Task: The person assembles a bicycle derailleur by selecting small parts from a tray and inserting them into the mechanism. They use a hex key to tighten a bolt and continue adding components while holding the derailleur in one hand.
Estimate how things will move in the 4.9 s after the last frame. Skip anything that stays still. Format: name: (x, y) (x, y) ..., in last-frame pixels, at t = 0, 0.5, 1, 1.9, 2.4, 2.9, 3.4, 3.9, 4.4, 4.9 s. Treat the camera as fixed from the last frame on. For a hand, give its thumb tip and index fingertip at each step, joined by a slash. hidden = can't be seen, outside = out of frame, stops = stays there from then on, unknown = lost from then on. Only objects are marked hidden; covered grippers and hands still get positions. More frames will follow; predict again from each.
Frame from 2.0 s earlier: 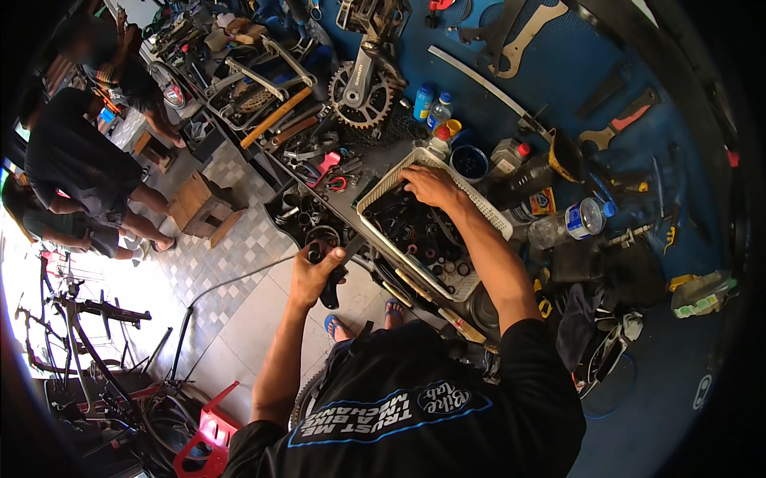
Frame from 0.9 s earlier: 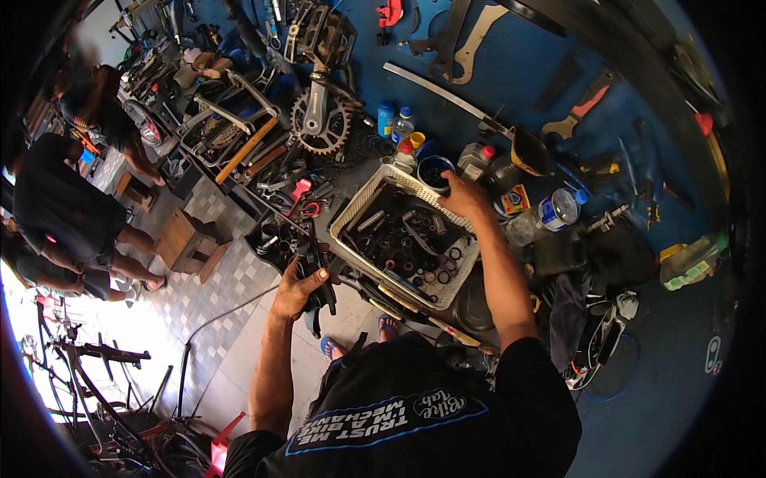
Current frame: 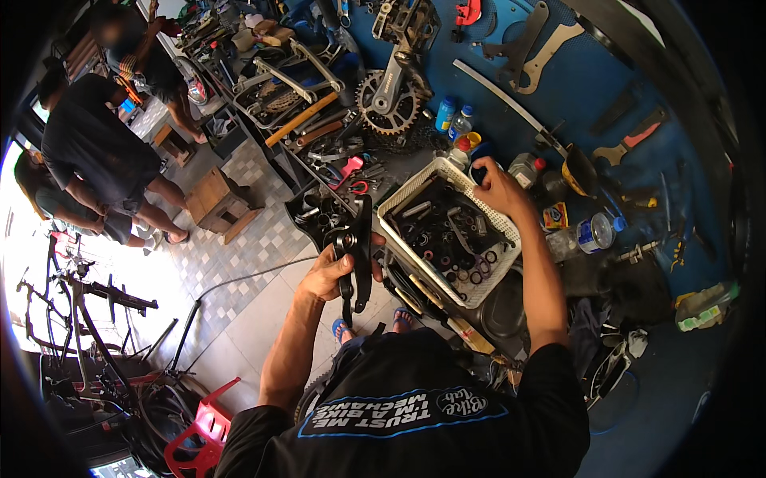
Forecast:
black linkage arm with pivot bearing: (346, 256) (351, 260) (348, 258) (329, 241) (325, 239) (332, 264) (337, 246) (342, 258) (349, 269) (358, 267)
second black linkage arm: (363, 252) (369, 251) (364, 251) (342, 234) (337, 240) (352, 262) (351, 244) (353, 256) (359, 268) (367, 265)
left hand: (348, 259)/(375, 233) (358, 260)/(384, 233) (362, 270)/(378, 234) (364, 260)/(359, 220) (357, 259)/(350, 222) (345, 264)/(368, 258) (360, 270)/(358, 244) (367, 278)/(363, 247) (369, 287)/(365, 260) (381, 276)/(372, 257)
right hand: (476, 192)/(479, 169) (402, 276)/(361, 240) (404, 277)/(359, 254) (410, 260)/(357, 253) (390, 279)/(342, 256) (388, 246)/(347, 241) (386, 267)/(353, 248) (378, 300)/(363, 268) (384, 310)/(373, 269) (433, 318)/(407, 290)

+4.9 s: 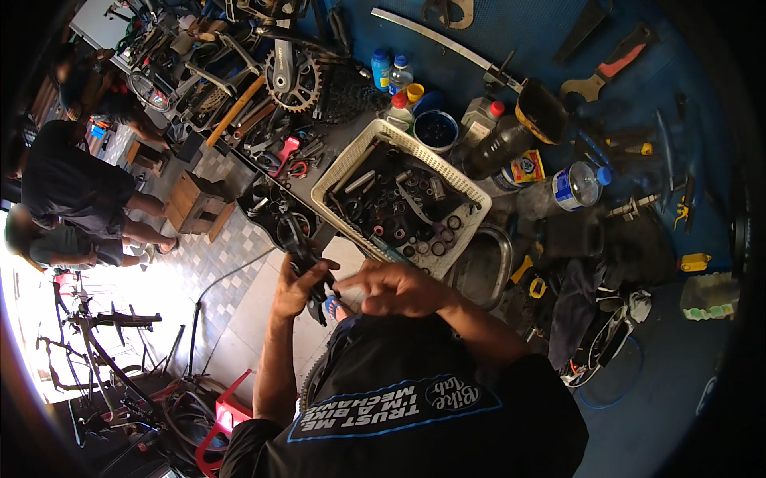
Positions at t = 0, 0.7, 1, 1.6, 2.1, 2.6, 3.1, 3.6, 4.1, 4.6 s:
black linkage arm with pivot bearing: (299, 258) (298, 260) (300, 257) (278, 282) (271, 276) (270, 255) (266, 218) (316, 241) (316, 240) (289, 255)
second black linkage arm: (309, 255) (309, 269) (308, 261) (282, 285) (275, 279) (278, 266) (346, 259) (459, 196) (454, 200) (454, 200)
left hand: (323, 264)/(315, 244) (286, 272)/(334, 246) (295, 252)/(335, 243) (283, 272)/(318, 260) (286, 279)/(300, 259) (282, 252)/(282, 234) (264, 220)/(273, 197) (325, 242)/(330, 247) (327, 255)/(312, 227) (299, 268)/(288, 245)
right hand: (366, 312)/(340, 281) (424, 154)/(450, 128) (375, 223)/(325, 210) (342, 234)/(290, 255) (305, 264)/(263, 259) (312, 291)/(315, 234) (364, 282)/(365, 261) (456, 203)/(470, 198) (390, 228)/(387, 221) (383, 237)/(375, 239)

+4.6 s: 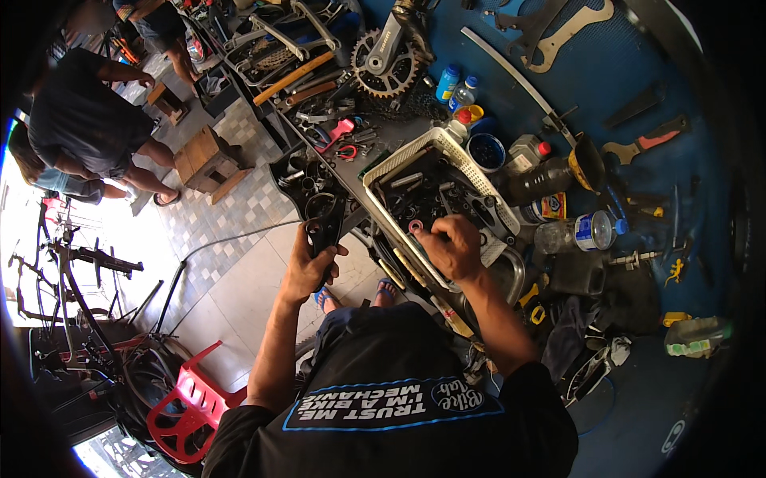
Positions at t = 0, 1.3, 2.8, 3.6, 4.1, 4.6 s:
black linkage arm with pivot bearing: (324, 233) (309, 241) (304, 235) (302, 222) (312, 199) (306, 213)
small bearing spacer ring: (415, 227) (310, 228) (301, 226) (296, 208) (296, 193) hidden
left hand: (333, 248)/(324, 224) (315, 240)/(309, 221) (302, 234)/(297, 228) (304, 220)/(304, 210) (300, 197)/(299, 189) (299, 218)/(298, 217)
right hand: (424, 236)/(420, 235) (318, 233)/(323, 227) (314, 229)/(318, 214) (322, 199)/(329, 163) (316, 230)/(319, 208) (326, 246)/(332, 222)

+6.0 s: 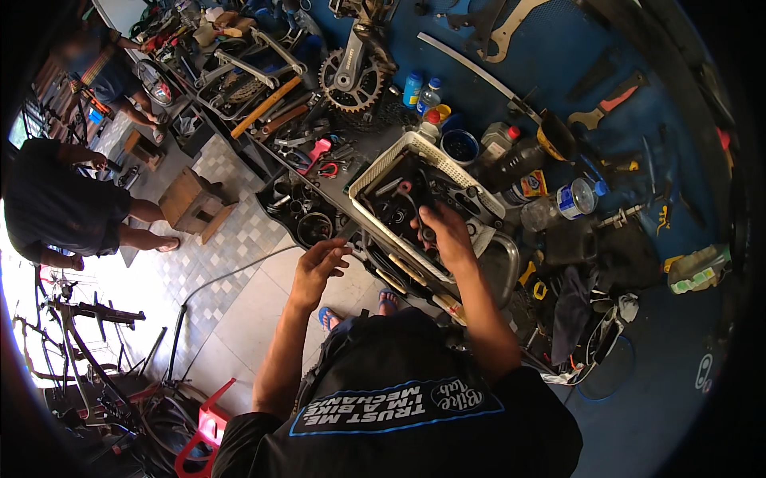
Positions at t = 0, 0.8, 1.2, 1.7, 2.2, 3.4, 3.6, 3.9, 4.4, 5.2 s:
black linkage arm with pivot bearing: (419, 210) (405, 171) stops
second black linkage arm: (478, 204) (478, 204) (478, 204) (478, 204) (471, 197) (298, 250) (284, 259) (262, 271) (259, 277) (262, 262)
small bearing spacer ring: hidden hidden (425, 240) hidden hidden (350, 220) (319, 233) (304, 243) (312, 249) (313, 251)
left hand: (341, 249)/(345, 241) (329, 248)/(334, 243) (362, 230)/(363, 224) (366, 234)/(368, 229) (368, 230)/(371, 225) (306, 221)/(307, 213) (305, 232)/(305, 216) (302, 247)/(289, 221) (310, 253)/(291, 223) (312, 253)/(290, 226)
right hand: (419, 213)/(414, 212) (425, 195)/(423, 189) (426, 237)/(430, 232) (477, 208)/(478, 198) (463, 206)/(478, 211) (356, 228)/(356, 215) (334, 242)/(322, 237) (325, 251)/(310, 249) (317, 252)/(314, 232) (316, 254)/(319, 237)

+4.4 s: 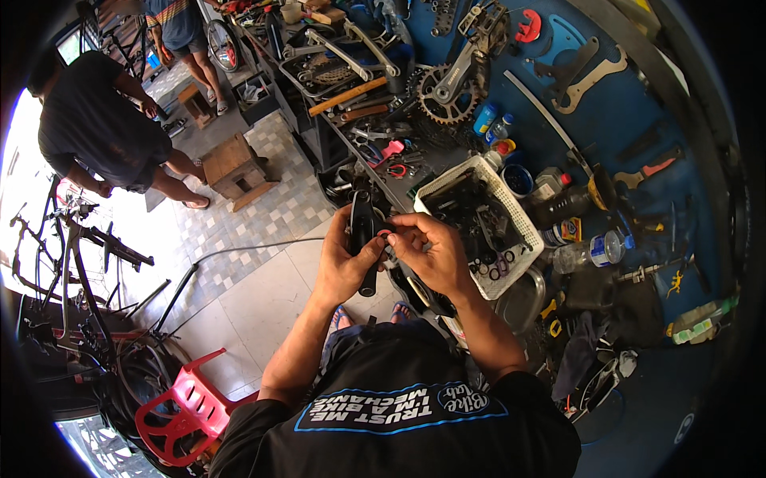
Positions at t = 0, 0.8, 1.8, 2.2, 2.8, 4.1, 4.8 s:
second black linkage arm: (364, 240) (364, 228) (342, 220) (338, 214) (326, 214) (369, 238) (401, 163)
small bearing spacer ring: (385, 237) (384, 239) (365, 222) (359, 214) hidden hidden hidden
left hand: (385, 239)/(369, 209) (382, 241)/(366, 211) (362, 228)/(345, 200) (356, 217)/(342, 192) (337, 235)/(322, 195) (362, 260)/(363, 226) (392, 185)/(378, 174)
right hand: (391, 240)/(391, 221) (386, 242)/(393, 228) (368, 228)/(379, 223) (363, 222)/(366, 210) (376, 237)/(350, 216) (373, 291)/(375, 251) (472, 242)/(474, 224)

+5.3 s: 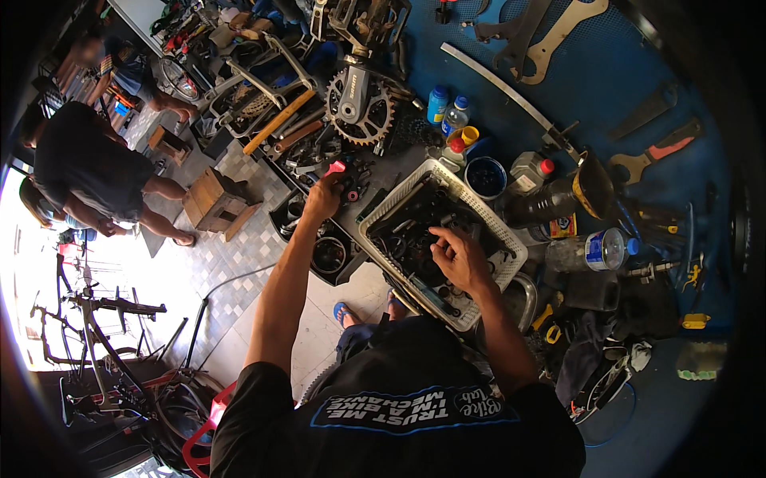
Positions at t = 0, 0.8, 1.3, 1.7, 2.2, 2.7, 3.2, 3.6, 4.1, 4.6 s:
black linkage arm with pivot bearing: (414, 207) (417, 202) (419, 202) (431, 207) (411, 211) (412, 215) (405, 238) (393, 261) (411, 250) (434, 228)
second black linkage arm: (337, 185) (339, 186) (327, 191) (314, 234) (329, 242) (346, 246) (347, 246) (347, 246) (346, 243) (355, 240)
left hand: (344, 186)/(342, 174) (341, 194)/(340, 181) (327, 200)/(326, 187) (283, 215)/(329, 205) (298, 229)/(345, 213) (321, 235)/(361, 221) (350, 248)/(358, 224) (336, 246)/(361, 220) (321, 233)/(358, 211) (321, 221)/(360, 209)
right hand: (433, 249)/(433, 230) (419, 223)/(413, 203) (419, 221)/(415, 209) (442, 206)/(441, 198) (429, 207)/(411, 213) (419, 222)/(411, 205) (415, 233)/(407, 199) (414, 313)/(389, 220) (413, 254)/(399, 233) (438, 228)/(443, 202)

